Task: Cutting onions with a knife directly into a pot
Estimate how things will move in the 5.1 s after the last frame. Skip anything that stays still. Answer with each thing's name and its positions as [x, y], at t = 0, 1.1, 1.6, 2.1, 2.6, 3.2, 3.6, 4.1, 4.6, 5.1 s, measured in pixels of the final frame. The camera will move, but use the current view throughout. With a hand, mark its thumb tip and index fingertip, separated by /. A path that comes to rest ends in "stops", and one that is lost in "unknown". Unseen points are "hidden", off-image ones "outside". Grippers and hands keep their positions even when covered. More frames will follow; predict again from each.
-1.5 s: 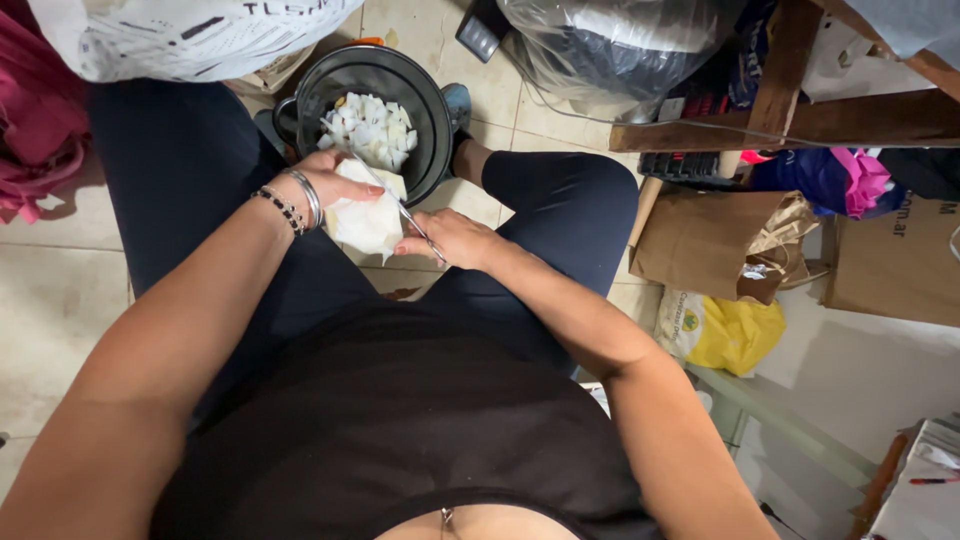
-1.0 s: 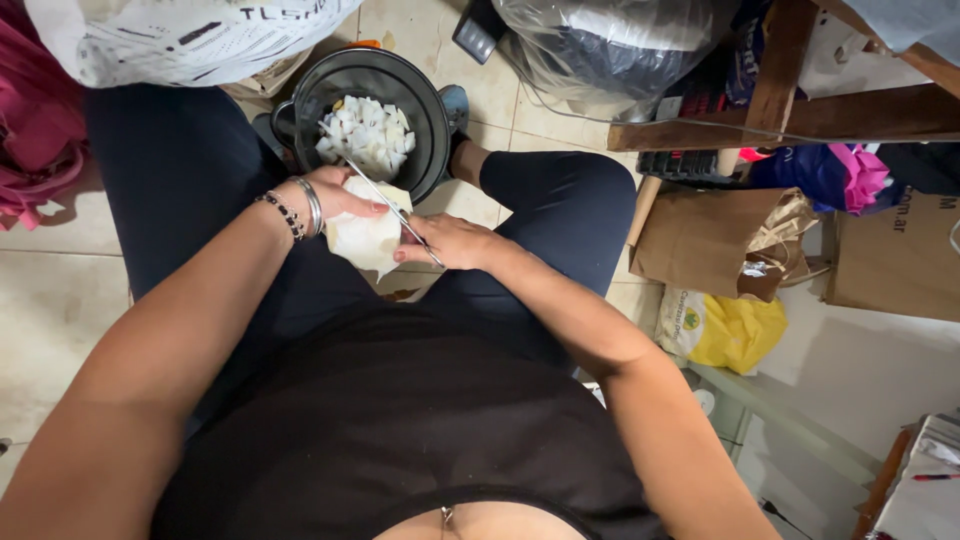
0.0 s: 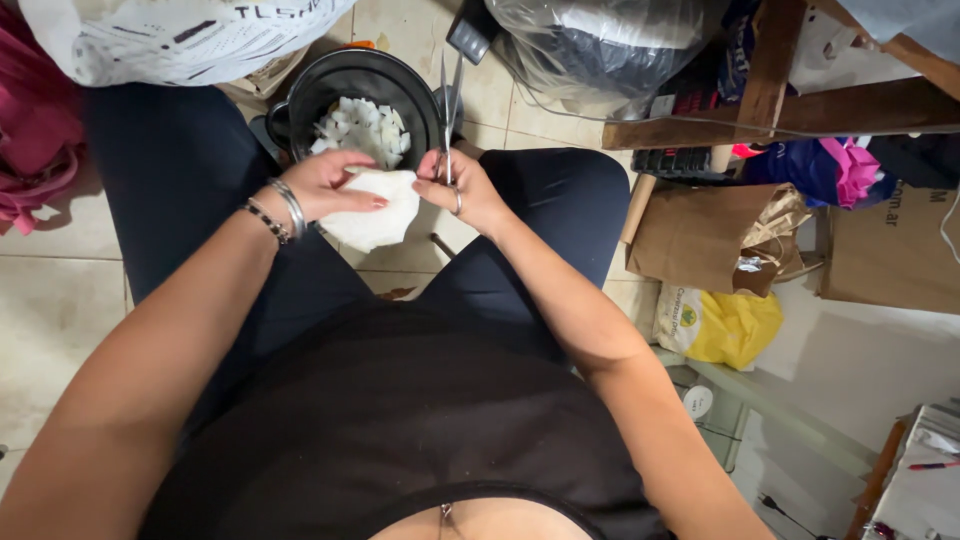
metal scissors: [449, 132] [404, 204] [400, 202] [399, 205] [407, 201] [402, 204] [397, 197] [399, 202] [427, 153] [434, 143]
large white onion-like chunk: [372, 208] [356, 201] [360, 208] [361, 217] [358, 188] [358, 203] [360, 206] [360, 210] [367, 187] [373, 182]
left hand: [382, 208]/[372, 163] [380, 187]/[363, 170] [384, 196]/[370, 182] [391, 209]/[376, 192] [381, 182]/[363, 157] [378, 197]/[360, 180] [387, 202]/[369, 186] [387, 209]/[372, 188] [392, 179]/[368, 152] [395, 180]/[378, 163]
right hand: [413, 187]/[419, 168] [402, 244]/[427, 236] [397, 247]/[420, 242] [398, 245]/[418, 244] [396, 251]/[421, 229] [398, 246]/[422, 235] [395, 240]/[417, 236] [395, 245]/[414, 236] [402, 193]/[406, 181] [408, 196]/[415, 180]

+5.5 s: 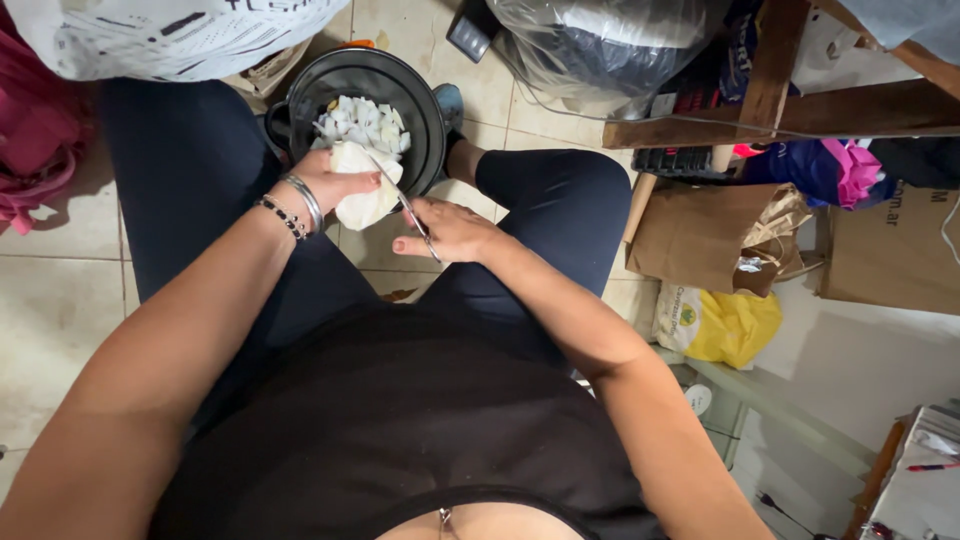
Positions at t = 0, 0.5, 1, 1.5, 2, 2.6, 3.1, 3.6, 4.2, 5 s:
metal scissors: [403, 201] [399, 205] [400, 187] [426, 145] [415, 190] [401, 207] [397, 203] [430, 143] [407, 197] [397, 193]
left hand: [384, 182]/[371, 165] [388, 203]/[374, 183] [377, 176]/[358, 162] [386, 207]/[373, 170] [379, 179]/[355, 160] [381, 193]/[366, 179] [384, 199]/[370, 180] [390, 194]/[367, 159] [377, 173]/[364, 155] [376, 184]/[361, 163]
right hand: [389, 247]/[412, 229] [390, 246]/[411, 237] [391, 227]/[407, 230] [407, 193]/[410, 173] [407, 251]/[426, 221] [400, 248]/[424, 237] [392, 243]/[413, 237] [401, 190]/[405, 172] [395, 240]/[413, 230] [392, 234]/[413, 236]

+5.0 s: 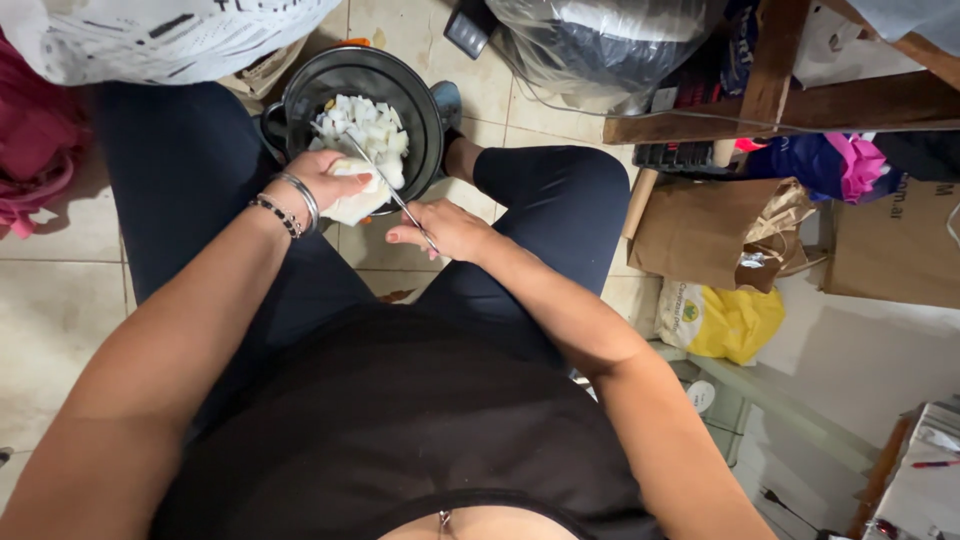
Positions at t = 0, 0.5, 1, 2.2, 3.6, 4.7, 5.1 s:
metal scissors: [393, 193] [407, 212] [403, 210] [392, 195] [394, 194] [398, 186] [398, 186]
large white onion-like chunk: [355, 192] [365, 209] [362, 205] [352, 181] [353, 169] [359, 166] [364, 175]
left hand: [372, 184]/[357, 163] [380, 207]/[372, 191] [377, 201]/[369, 189] [368, 174]/[358, 157] [374, 166]/[349, 140] [370, 159]/[353, 135] [380, 170]/[366, 145]
right hand: [389, 235]/[410, 236] [402, 265]/[430, 233] [399, 250]/[427, 234] [387, 241]/[412, 237] [388, 236]/[411, 234] [389, 222]/[404, 228] [387, 218]/[399, 229]

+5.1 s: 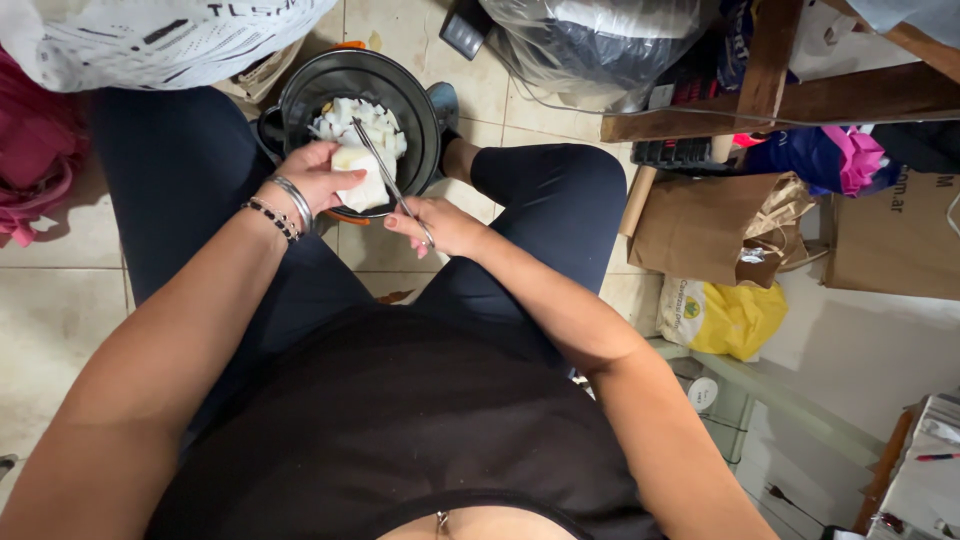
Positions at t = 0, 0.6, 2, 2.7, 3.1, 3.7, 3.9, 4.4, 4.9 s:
large white onion-like chunk: [360, 177] [357, 184] [349, 177] [358, 183] [359, 187] [367, 200] [363, 192] [357, 174] [358, 182]
left hand: [375, 172]/[362, 147] [374, 169]/[358, 151] [356, 168]/[345, 135] [375, 165]/[367, 160] [378, 169]/[369, 164] [383, 186]/[378, 181] [380, 176]/[376, 172] [376, 176]/[364, 161] [375, 187]/[366, 169]
right hand: [383, 220]/[396, 230] [381, 241]/[403, 230] [390, 241]/[413, 227] [386, 237]/[402, 234] [383, 243]/[403, 234] [385, 242]/[404, 237] [383, 233]/[403, 233] [381, 245]/[402, 232] [382, 243]/[402, 235]

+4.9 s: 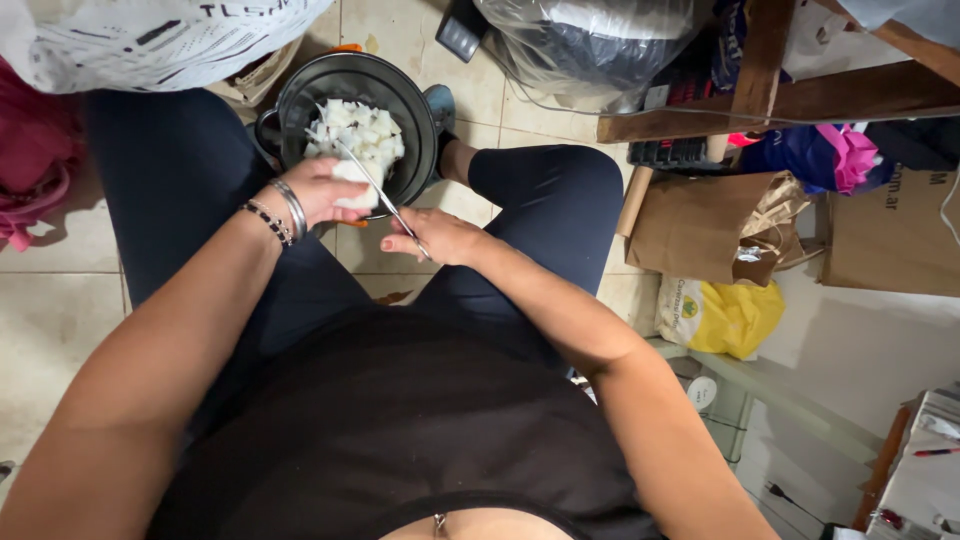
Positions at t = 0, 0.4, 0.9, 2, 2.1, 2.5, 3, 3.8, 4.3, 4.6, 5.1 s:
large white onion-like chunk: [355, 185] [356, 183] [349, 171] [353, 177] [353, 176] [359, 182] [343, 158] [368, 193] [347, 155] [344, 143] [360, 169]
left hand: [373, 189]/[363, 171] [377, 184]/[353, 156] [365, 176]/[336, 146] [366, 181]/[353, 158] [366, 178]/[352, 158] [367, 178]/[363, 166] [347, 151]/[330, 144] [377, 187]/[373, 186] [344, 156]/[328, 141] [341, 144]/[325, 133] [359, 168]/[348, 153]
right hand: [380, 245]/[400, 237] [378, 233]/[399, 234] [386, 244]/[406, 237] [379, 232]/[400, 233] [381, 233]/[400, 234] [381, 230]/[394, 233] [383, 223]/[397, 232] [378, 241]/[398, 238] [381, 232]/[401, 231] [379, 240]/[402, 241] [377, 232]/[396, 236]

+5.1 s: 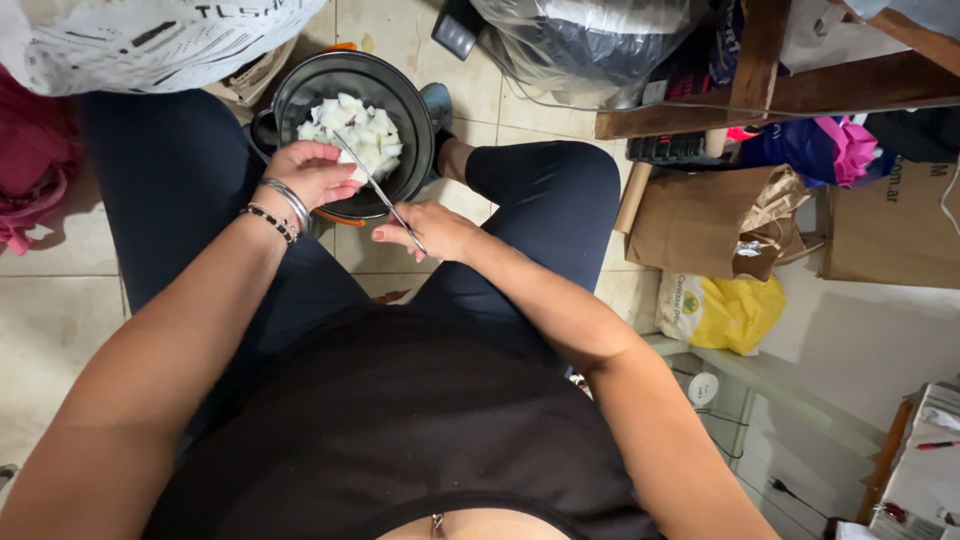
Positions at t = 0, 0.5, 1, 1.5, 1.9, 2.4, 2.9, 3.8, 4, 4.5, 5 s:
metal scissors: [379, 193] [380, 197] [457, 138] [517, 116] [505, 123] [491, 116] [470, 116] [448, 121] stops
large white onion-like chunk: [355, 170] [362, 184] [314, 150] hidden hidden hidden hidden hidden hidden hidden hidden
white printed plastic bag: [153, 44] [153, 44] [153, 44] [153, 44] outside outside outside outside outside stops
yellowish-white onion-like chunk: hidden hidden hidden hidden hidden hidden hidden [68, 18] outside [176, 1] outside
left hand: [355, 168]/[343, 154] [365, 185]/[351, 171] [342, 145]/[317, 122] [255, 76]/[213, 55] [259, 71]/[218, 9] [45, 49]/[64, 54] [74, 43]/[88, 49] [166, 116]/[156, 90] [188, 28]/[196, 25] outside outside
right hand: [373, 232]/[392, 236] [373, 233]/[390, 240] [449, 144]/[434, 176] [509, 145]/[494, 181] [492, 155]/[477, 191] [470, 152]/[462, 189] [455, 154]/[451, 180] [427, 163]/[432, 189] [422, 162]/[428, 186] [433, 167]/[438, 183] [429, 173]/[433, 185]

